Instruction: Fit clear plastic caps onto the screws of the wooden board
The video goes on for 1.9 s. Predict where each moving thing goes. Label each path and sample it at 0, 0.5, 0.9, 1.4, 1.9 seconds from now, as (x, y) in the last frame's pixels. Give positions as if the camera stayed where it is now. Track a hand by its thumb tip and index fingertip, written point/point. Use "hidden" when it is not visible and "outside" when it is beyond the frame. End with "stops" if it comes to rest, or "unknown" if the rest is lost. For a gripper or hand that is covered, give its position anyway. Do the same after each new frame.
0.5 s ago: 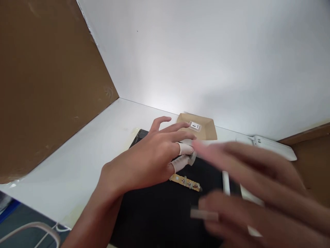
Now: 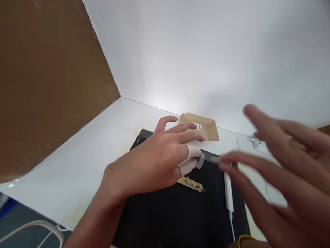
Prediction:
small translucent grey plastic cap: (201, 161) (200, 160) (196, 156) stops
thin flat whitish strip: (221, 161) (218, 213) (226, 231) (222, 213) (218, 197)
left hand: (187, 154)/(196, 162) (187, 154)/(198, 163) (188, 153)/(195, 159) (186, 155)/(192, 161) (181, 151)/(191, 159)
right hand: (234, 166)/(221, 160) (233, 187)/(216, 183) (235, 212)/(225, 209) unknown

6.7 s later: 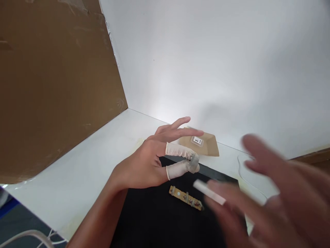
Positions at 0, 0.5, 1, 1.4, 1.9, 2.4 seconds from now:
thin flat whitish strip: hidden hidden (215, 170) (193, 182) (201, 177) (199, 180)
left hand: (189, 165)/(197, 168) (192, 160)/(199, 161) (189, 157)/(197, 160) (185, 155)/(196, 159) (190, 157)/(197, 159) (190, 158)/(195, 160)

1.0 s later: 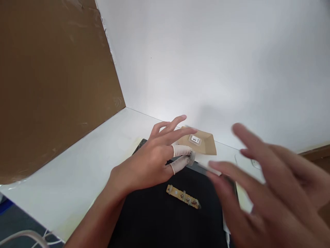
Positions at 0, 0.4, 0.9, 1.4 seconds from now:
thin flat whitish strip: (209, 168) (187, 181) (196, 176) (194, 178)
right hand: (210, 171)/(203, 164) (196, 177)/(189, 174) (203, 176)/(196, 170) (201, 176)/(192, 173)

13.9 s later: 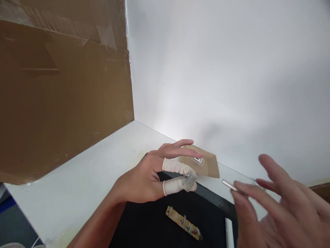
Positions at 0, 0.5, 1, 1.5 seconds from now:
small translucent grey plastic cap: (189, 181) (193, 180) (193, 176) (186, 202)
thin flat whitish strip: (234, 188) (228, 186) (234, 204) (241, 226)
left hand: (190, 185)/(197, 185) (189, 179)/(202, 168) (190, 176)/(199, 170) (187, 201)/(189, 202)
right hand: (237, 184)/(232, 181) (231, 184)/(226, 175) unknown

